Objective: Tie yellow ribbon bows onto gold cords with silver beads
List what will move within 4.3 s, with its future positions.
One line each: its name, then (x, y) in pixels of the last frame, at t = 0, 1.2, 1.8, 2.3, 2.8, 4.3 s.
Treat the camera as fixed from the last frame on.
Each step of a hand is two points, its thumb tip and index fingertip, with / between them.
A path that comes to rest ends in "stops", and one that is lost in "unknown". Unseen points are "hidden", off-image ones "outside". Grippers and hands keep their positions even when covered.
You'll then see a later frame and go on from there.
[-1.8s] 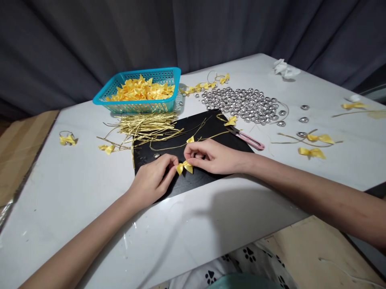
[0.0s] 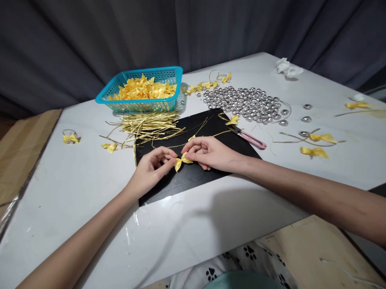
right hand: (184, 156)/(183, 155) (186, 157)/(190, 158) (188, 156)/(192, 157) (185, 163)/(184, 154) (178, 169)/(182, 152) (179, 158)/(184, 153)

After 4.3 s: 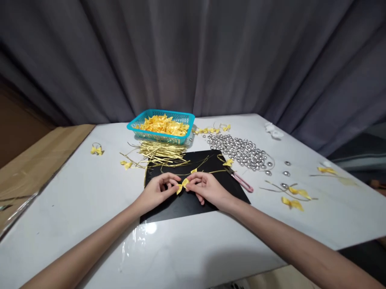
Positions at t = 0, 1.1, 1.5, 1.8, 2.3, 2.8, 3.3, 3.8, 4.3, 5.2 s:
thin gold cord: (185, 174) (185, 174) (185, 174) (185, 174) (185, 174) (185, 174) (186, 175) (185, 174) (185, 174) (172, 166)
left hand: (181, 186)/(181, 181) (182, 190)/(178, 185) (182, 193)/(178, 189) (181, 188)/(180, 191) (160, 173)/(159, 172) (166, 179)/(168, 178) (164, 179)/(165, 178) (163, 178)/(164, 176) (163, 175)/(162, 179) (152, 168)/(152, 158)
right hand: (183, 185)/(186, 182) (177, 191)/(186, 193) (175, 195)/(188, 195) (182, 185)/(191, 189) (215, 158)/(216, 161) (224, 162)/(220, 160) (208, 172)/(206, 173) (227, 154)/(224, 153) (210, 163)/(207, 166) (177, 171)/(179, 176)

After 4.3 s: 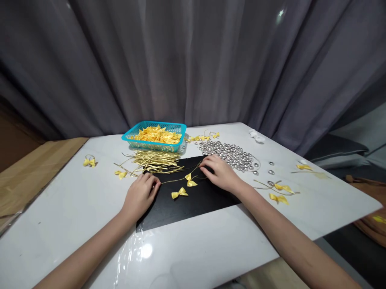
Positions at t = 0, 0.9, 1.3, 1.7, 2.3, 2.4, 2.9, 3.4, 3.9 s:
thin gold cord: (180, 179) (166, 171) (170, 163) (177, 174) (165, 179) (166, 178) (169, 182) (164, 183) (172, 186)
left hand: (159, 182)/(158, 186) (148, 174)/(148, 165) (143, 171)/(143, 166) (157, 173)/(154, 172) (160, 175)/(157, 175) (159, 175)/(156, 173) (163, 179)/(170, 188) (163, 182)/(163, 188) (173, 193)/(172, 202)
right hand: (202, 167)/(200, 170) (172, 175)/(174, 180) (196, 160)/(195, 165) (198, 163)/(197, 161) (166, 181)/(168, 182) (170, 177)/(171, 179) (171, 182)/(172, 185) (167, 188)/(167, 188) (170, 181)/(174, 184)

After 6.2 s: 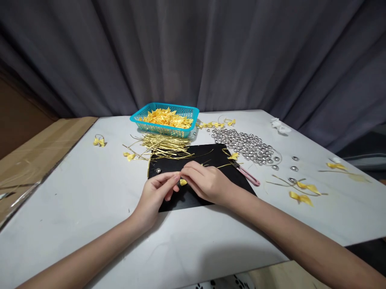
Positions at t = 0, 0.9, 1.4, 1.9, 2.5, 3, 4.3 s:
left hand: (181, 175)/(183, 175) (180, 176)/(181, 179) (180, 174)/(179, 177) (179, 174)/(177, 178) (176, 174)/(170, 178) (176, 174)/(175, 176) (178, 173)/(176, 179)
right hand: (186, 176)/(182, 177) (179, 177)/(177, 176) (179, 173)/(180, 174) (178, 174)/(181, 176) (178, 175)/(180, 177) (179, 174)/(181, 176) (182, 172)/(180, 168)

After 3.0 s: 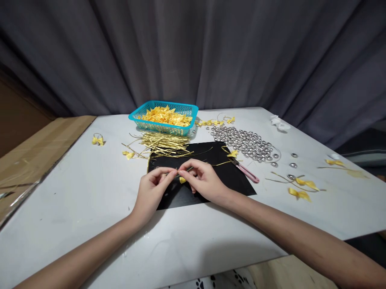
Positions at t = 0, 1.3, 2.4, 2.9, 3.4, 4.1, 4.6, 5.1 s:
right hand: (178, 172)/(180, 174) (182, 169)/(179, 166) (180, 171)/(180, 175) (179, 172)/(181, 175) (177, 174)/(180, 176) (181, 176)/(179, 177) (180, 171)/(181, 175) (185, 163)/(188, 166)

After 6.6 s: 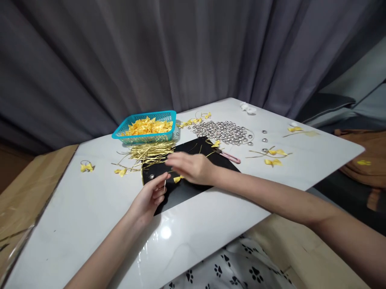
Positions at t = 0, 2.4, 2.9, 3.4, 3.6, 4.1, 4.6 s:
thin gold cord: (165, 182) (189, 159) (191, 163) (186, 155) (183, 160) (180, 158) (183, 164)
right hand: (178, 162)/(172, 159) (190, 144)/(184, 142) (184, 155)/(184, 156) (184, 159)/(186, 161) stops

